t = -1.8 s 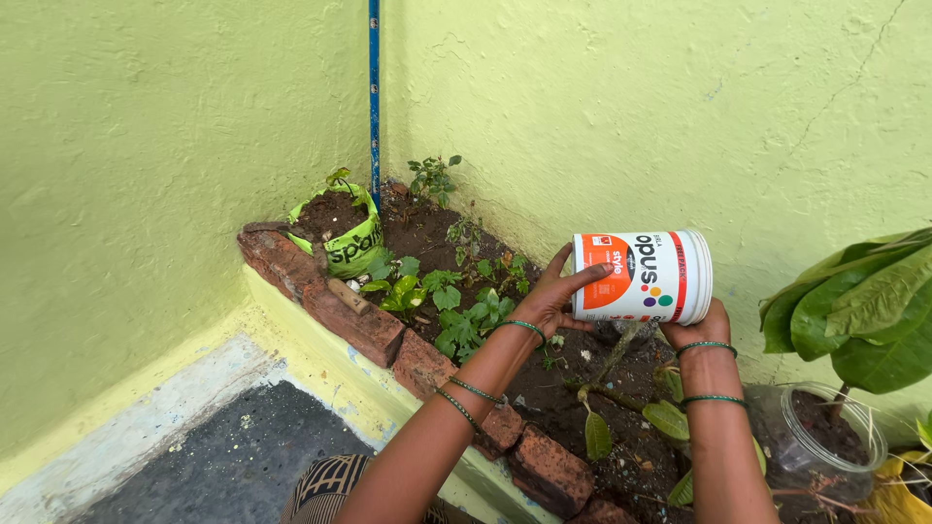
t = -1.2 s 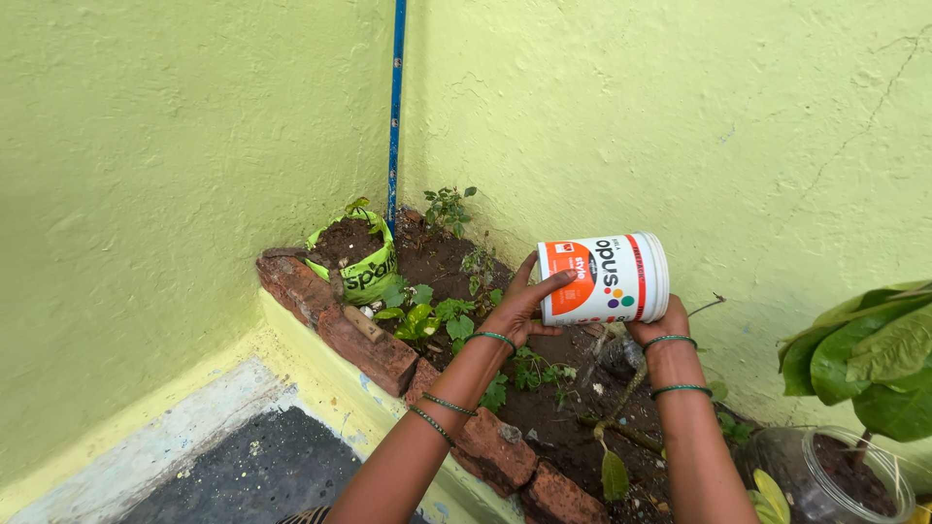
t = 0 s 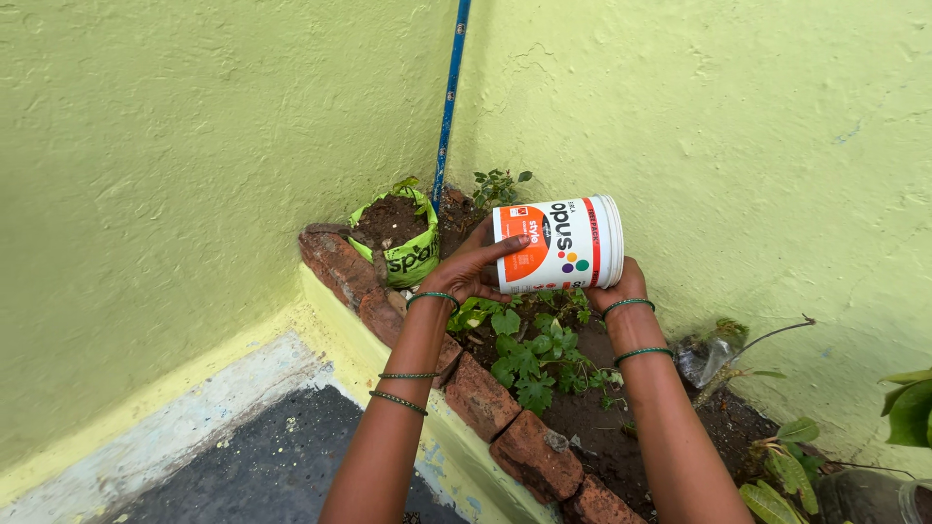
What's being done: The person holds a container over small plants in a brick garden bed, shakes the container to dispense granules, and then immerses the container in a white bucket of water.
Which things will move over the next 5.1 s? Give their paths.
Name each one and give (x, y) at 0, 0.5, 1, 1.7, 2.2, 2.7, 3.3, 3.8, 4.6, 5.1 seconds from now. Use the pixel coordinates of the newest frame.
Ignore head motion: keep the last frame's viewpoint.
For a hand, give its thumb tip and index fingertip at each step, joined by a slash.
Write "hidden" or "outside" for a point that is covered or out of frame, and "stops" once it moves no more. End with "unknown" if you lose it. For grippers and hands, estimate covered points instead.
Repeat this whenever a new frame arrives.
white and orange Opus paint container: (558, 245) (545, 246) (547, 247) (548, 250) (543, 246) (523, 235) (505, 224) (502, 210) (481, 204) (469, 200)
left hand: (523, 241)/(498, 219) (508, 242)/(480, 222) (508, 241)/(480, 221) (510, 246)/(479, 224) (506, 245)/(479, 221) (484, 233)/(460, 214) (465, 220)/(438, 206) (462, 201)/(438, 191) (439, 195)/(413, 188) (431, 196)/(405, 187)
right hand: (607, 251)/(593, 238) (595, 252)/(581, 238) (595, 253)/(582, 240) (598, 256)/(583, 243) (593, 252)/(580, 240) (574, 240)/(558, 227) (554, 226)/(539, 216) (549, 212)/(535, 200) (528, 206)/(515, 195) (515, 199)/(501, 189)

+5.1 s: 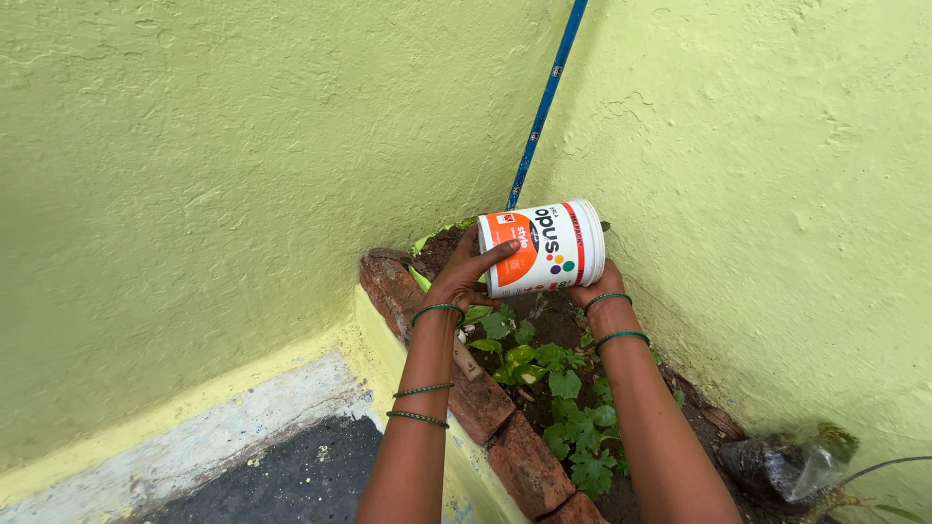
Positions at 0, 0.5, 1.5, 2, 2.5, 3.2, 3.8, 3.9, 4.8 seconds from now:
white and orange Opus paint container: (542, 249) (526, 242) (539, 244) (543, 249) (546, 253) (580, 260) (598, 275) (602, 278) (612, 284)
left hand: (513, 248)/(477, 228) (498, 243)/(461, 227) (517, 246)/(472, 225) (521, 250)/(475, 230) (521, 253)/(480, 233) (553, 258)/(513, 238) (573, 269)/(533, 248) (577, 271)/(538, 248) (590, 276)/(547, 254)
right hand: (588, 251)/(573, 238) (576, 240)/(561, 229) (585, 245)/(570, 232) (588, 250)/(573, 238) (593, 257)/(577, 244) (625, 264)/(611, 251) (642, 281)/(628, 267) (644, 281)/(629, 267) (656, 290)/(642, 277)

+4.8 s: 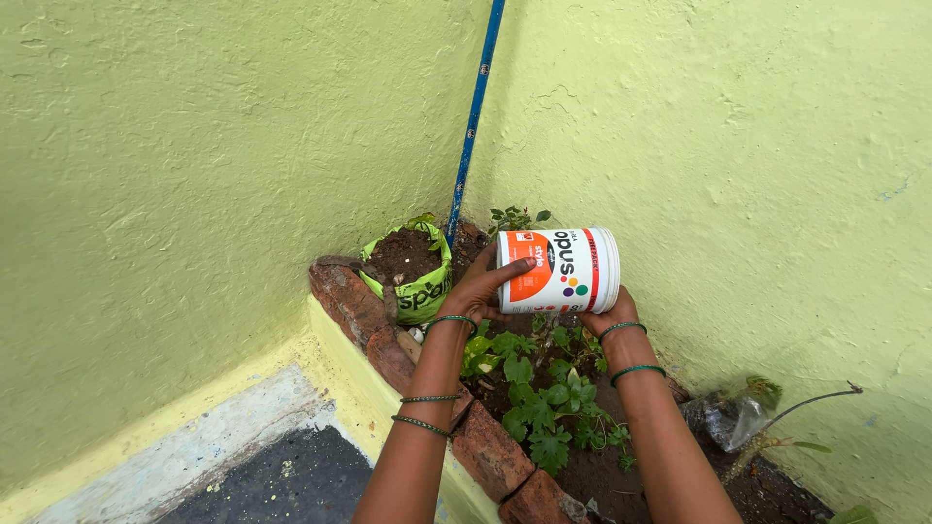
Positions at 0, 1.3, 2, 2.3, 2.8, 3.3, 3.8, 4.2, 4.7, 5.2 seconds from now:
white and orange Opus paint container: (558, 271) (500, 262) (564, 263) (597, 271) (625, 285) (634, 294) (631, 291) (631, 291) (628, 288) (622, 284)
left hand: (529, 263)/(493, 248) (465, 258)/(437, 245) (537, 258)/(500, 244) (573, 264)/(531, 251) (605, 274)/(562, 262) (617, 281)/(573, 270) (616, 280)/(569, 270) (615, 279)/(571, 269) (612, 278)/(567, 269) (607, 278)/(561, 264)
right hand: (602, 274)/(588, 263) (549, 268)/(537, 256) (609, 268)/(596, 255) (638, 278)/(625, 265) (665, 292)/(651, 278) (672, 302)/(661, 289) (671, 300)/(658, 285) (672, 298)/(659, 285) (669, 296)/(657, 283) (660, 287)/(647, 276)

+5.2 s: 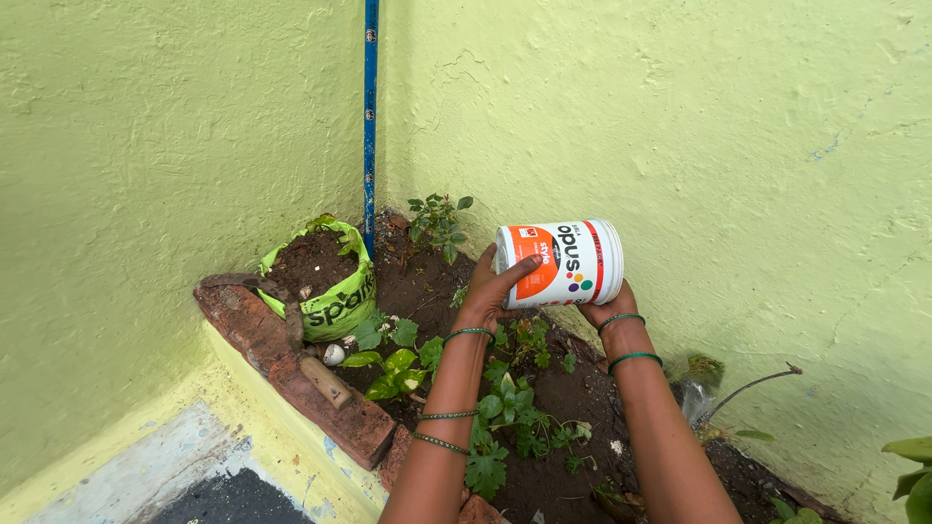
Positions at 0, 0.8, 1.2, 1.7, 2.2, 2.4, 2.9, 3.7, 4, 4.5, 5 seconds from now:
white and orange Opus paint container: (559, 263) (555, 261) (565, 268) (585, 275) (586, 273) (581, 268) (570, 265) (572, 282) (542, 295) (521, 298) (530, 300)
left hand: (537, 263)/(492, 248) (536, 263)/(488, 249) (548, 267)/(498, 253) (567, 271)/(519, 255) (568, 271)/(518, 254) (561, 267)/(513, 252) (549, 264)/(501, 252) (548, 282)/(503, 261) (516, 301)/(471, 279) (494, 311)/(450, 284) (499, 314)/(453, 285)
right hand: (601, 260)/(587, 250) (598, 260)/(585, 248) (609, 266)/(596, 253) (627, 272)/(612, 261) (630, 270)/(617, 258) (626, 266)/(612, 253) (615, 264)/(602, 250) (616, 286)/(603, 269) (590, 296)/(574, 281) (572, 293)/(559, 281) (579, 295)/(565, 282)

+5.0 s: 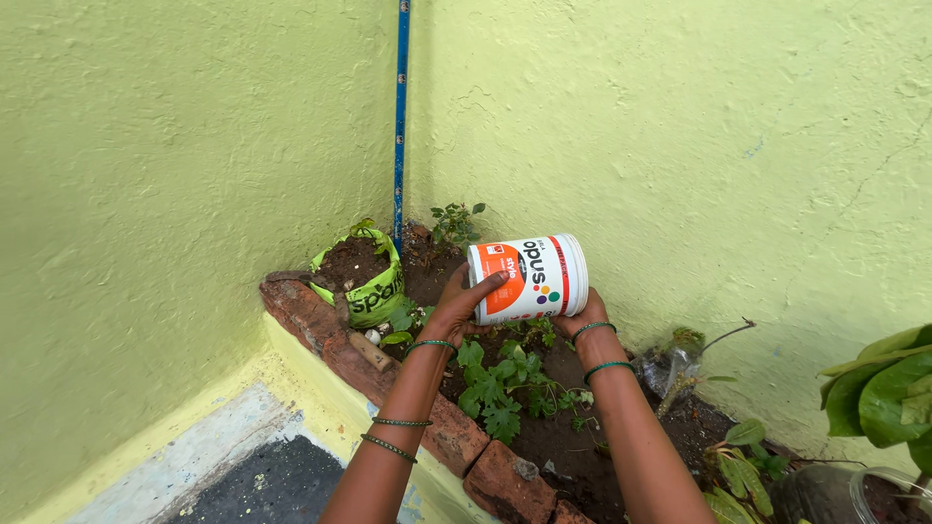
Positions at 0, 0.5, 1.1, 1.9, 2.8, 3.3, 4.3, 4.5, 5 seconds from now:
white and orange Opus paint container: (529, 279) (560, 296) (613, 303) (711, 329) (667, 337) (638, 347) (657, 357) stops
left hand: (503, 278)/(466, 267) (538, 292)/(502, 281) (586, 296)/(547, 285) (684, 318)/(636, 298) (650, 334)/(597, 308) (626, 343)/(574, 319) (642, 348)/(589, 321) (639, 348)/(588, 321) (634, 351)/(590, 327)
right hand: (570, 280)/(558, 270) (602, 296)/(585, 283) (653, 309)/(640, 294) (763, 342)/(747, 322) (712, 351)/(697, 337) (681, 362)/(667, 348) (701, 374)/(688, 362) stops

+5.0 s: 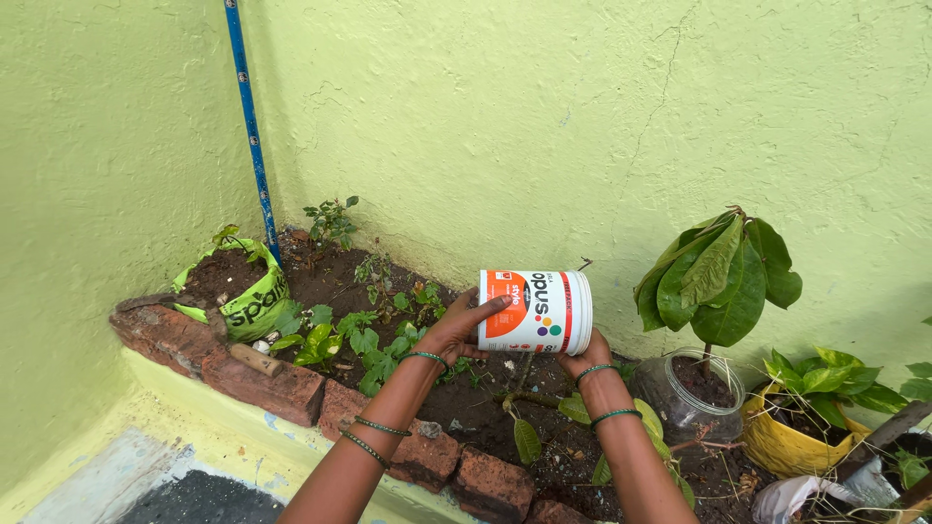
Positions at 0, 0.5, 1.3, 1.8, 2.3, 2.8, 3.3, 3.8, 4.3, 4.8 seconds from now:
white and orange Opus paint container: (534, 310) (535, 315) (545, 311) (546, 314) (549, 314) (544, 312) (529, 309) (549, 313) (585, 327) (622, 348)
left hand: (504, 300)/(476, 293) (502, 300)/(480, 298) (505, 292)/(491, 304) (509, 295)/(487, 301) (513, 296)/(488, 300) (508, 294)/(483, 296) (492, 292)/(470, 295) (513, 294)/(490, 296) (549, 307)/(521, 305) (588, 329)/(555, 318)
right hand: (575, 316)/(566, 308) (580, 323)/(566, 316) (591, 323)/(578, 311) (589, 323)/(577, 310) (591, 324)/(578, 315) (583, 320)/(570, 309) (572, 318)/(558, 311) (590, 320)/(578, 309) (623, 336)/(608, 322) (663, 356)/(645, 341)

